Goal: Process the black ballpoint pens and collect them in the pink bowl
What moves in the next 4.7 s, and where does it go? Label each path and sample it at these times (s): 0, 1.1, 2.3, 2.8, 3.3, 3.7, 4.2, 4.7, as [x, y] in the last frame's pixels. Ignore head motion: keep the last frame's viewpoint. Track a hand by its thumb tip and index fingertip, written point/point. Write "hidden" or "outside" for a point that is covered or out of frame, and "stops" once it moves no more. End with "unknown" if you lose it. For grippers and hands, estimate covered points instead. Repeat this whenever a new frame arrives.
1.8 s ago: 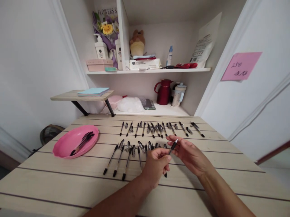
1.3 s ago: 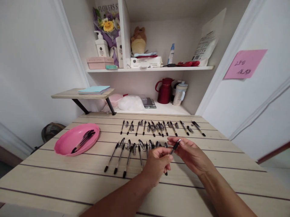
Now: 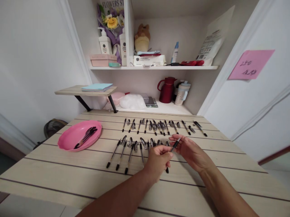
black ballpoint pen: [172, 149] [172, 150] [84, 128] hidden hidden hidden hidden hidden
black ballpoint pen: [166, 162] [166, 162] [166, 162] [166, 162] [165, 156] [164, 152] stops
clear pen cap with black clip: hidden [183, 136] [88, 124] hidden hidden hidden hidden hidden
left hand: [174, 155]/[174, 151] [173, 156]/[172, 152] [83, 132]/[83, 129] [109, 132]/[110, 132] [170, 162]/[168, 148] [166, 156]/[164, 147] [165, 159]/[167, 153] [165, 158]/[167, 152]
right hand: [183, 138]/[175, 138] [182, 137]/[184, 139] [167, 145]/[167, 144] [169, 146]/[167, 146] [171, 147]/[168, 149] [175, 141]/[173, 137] [176, 138]/[176, 139] [175, 140]/[176, 142]

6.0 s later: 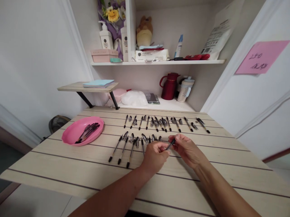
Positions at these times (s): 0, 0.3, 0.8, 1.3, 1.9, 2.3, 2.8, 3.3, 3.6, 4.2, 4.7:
black ballpoint pen: [167, 148] [167, 148] [167, 146] [165, 145] [167, 146] [167, 146] [155, 133] [84, 125] [86, 131] hidden hidden
black ballpoint pen: [157, 153] [157, 153] [157, 153] [157, 153] [157, 153] [157, 153] [157, 153] [157, 153] [157, 153] [153, 142] [149, 133]
clear pen cap with black clip: [175, 145] [175, 145] [175, 145] [175, 145] [183, 131] [174, 137] [159, 124] [88, 121] hidden hidden hidden
left hand: [170, 153]/[170, 148] [169, 154]/[170, 148] [168, 153]/[169, 147] [167, 151]/[167, 145] [168, 153]/[168, 147] [167, 152]/[168, 147] [156, 139]/[157, 135] [86, 127]/[86, 124] [85, 134]/[85, 133] [163, 154]/[161, 145] [150, 142]/[150, 137]
right hand: [176, 137]/[176, 138] [176, 137]/[178, 139] [178, 135]/[174, 136] [173, 138]/[177, 140] [183, 131]/[184, 133] [174, 137]/[175, 139] [176, 135]/[173, 137] [162, 146]/[158, 140] [163, 147]/[160, 143] [162, 139]/[161, 143] [160, 138]/[162, 141]

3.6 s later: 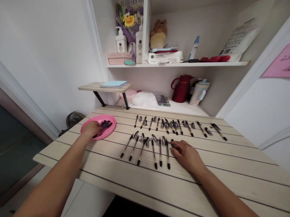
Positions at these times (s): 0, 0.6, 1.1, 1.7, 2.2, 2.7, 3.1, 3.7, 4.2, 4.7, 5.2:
black ballpoint pen: [168, 154] [164, 143] [161, 134] [167, 147] [169, 146] stops
left hand: [99, 129]/[99, 129] [174, 156]/[173, 147] [162, 143]/[161, 137] [169, 149]/[169, 147] [169, 151]/[170, 148] [171, 148]/[170, 146] [170, 150]/[170, 146] [172, 150]/[172, 147] [171, 150]/[172, 147] [171, 151]/[171, 147] [169, 149]/[169, 146]
right hand: [174, 150]/[171, 145] [173, 141]/[172, 145] [172, 140]/[173, 143] [181, 130]/[180, 131] [180, 133]/[179, 133] [179, 135]/[178, 134] [177, 135]/[178, 138] [179, 135]/[176, 135] [178, 137]/[179, 138] [180, 135]/[177, 136] [177, 141]/[180, 141]

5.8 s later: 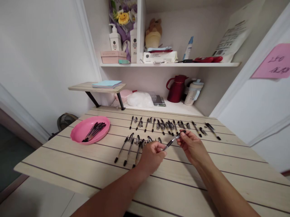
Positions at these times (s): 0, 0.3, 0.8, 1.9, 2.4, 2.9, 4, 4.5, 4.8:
black ballpoint pen: [166, 147] [167, 147] [164, 147] [89, 123] [89, 126] [90, 128] hidden hidden hidden
black ballpoint pen: hidden hidden hidden [155, 154] [155, 154] [155, 154] [147, 140] [151, 146] [158, 150]
clear pen cap with black clip: [182, 133] [183, 133] [172, 140] [94, 119] hidden hidden hidden hidden hidden
left hand: [166, 154]/[166, 150] [166, 154]/[166, 150] [163, 152]/[165, 149] [91, 125]/[90, 124] unknown
right hand: [182, 133]/[182, 133] [182, 133]/[182, 132] [170, 141]/[171, 143] [167, 143]/[162, 141] [162, 147]/[161, 144] [171, 148]/[169, 148] [164, 141]/[163, 144] [161, 137]/[158, 137] [174, 132]/[174, 131]

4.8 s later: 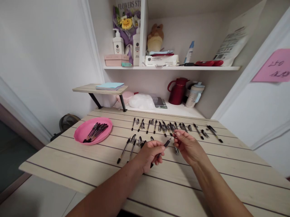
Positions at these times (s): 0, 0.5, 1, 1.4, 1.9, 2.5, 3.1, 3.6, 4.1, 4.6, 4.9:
black ballpoint pen: [161, 151] [161, 150] [162, 147] [163, 145] [164, 146] [164, 146] [163, 144] [162, 144] [164, 146] [162, 146] [162, 145]
clear pen cap with black clip: [177, 150] [177, 150] [177, 150] [177, 150] [177, 150] [177, 150] [177, 150] [173, 139] [177, 134] [169, 140] [169, 140]
left hand: [166, 148]/[165, 148] [166, 148]/[164, 148] [166, 148]/[164, 147] [165, 149]/[164, 147] [166, 149]/[165, 148] [166, 149]/[166, 147] [164, 148]/[164, 148] [163, 148]/[163, 147] [165, 150]/[164, 149] [163, 150]/[163, 148] [160, 150]/[163, 145]
right hand: [177, 133]/[176, 132] [174, 135]/[172, 134] [170, 139]/[169, 138] [169, 138]/[169, 141] [169, 140]/[170, 141] [170, 140]/[169, 140] [175, 135]/[175, 138] [173, 138]/[174, 142] [176, 135]/[177, 135] [167, 141]/[168, 142] [166, 141]/[168, 143]

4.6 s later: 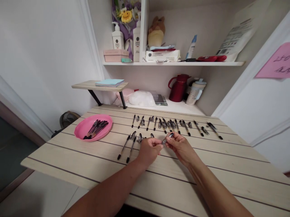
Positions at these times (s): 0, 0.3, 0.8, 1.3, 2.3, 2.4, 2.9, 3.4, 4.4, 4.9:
black ballpoint pen: [163, 142] [162, 142] [149, 128] [92, 125] hidden hidden hidden hidden hidden hidden
black ballpoint pen: hidden hidden [146, 155] [146, 155] [143, 154] [143, 154] [140, 139] [146, 146] [151, 142] [153, 142]
clear pen cap with black clip: [169, 137] [169, 137] [155, 121] [97, 121] hidden hidden hidden hidden hidden hidden
left hand: [163, 147]/[163, 145] [160, 147]/[163, 142] [149, 132]/[150, 126] [94, 129]/[94, 128] [147, 149]/[146, 146] [145, 148]/[145, 147] [143, 131]/[140, 134] [153, 141]/[152, 138] [156, 144]/[154, 142] [157, 144]/[156, 143]
right hand: [167, 138]/[169, 139] [166, 138]/[168, 140] [172, 133]/[168, 134] [165, 139]/[167, 142] [154, 139]/[152, 141] [155, 137]/[153, 139] [154, 146]/[154, 147] [160, 133]/[160, 133] [159, 135]/[160, 136] [162, 134]/[159, 133]

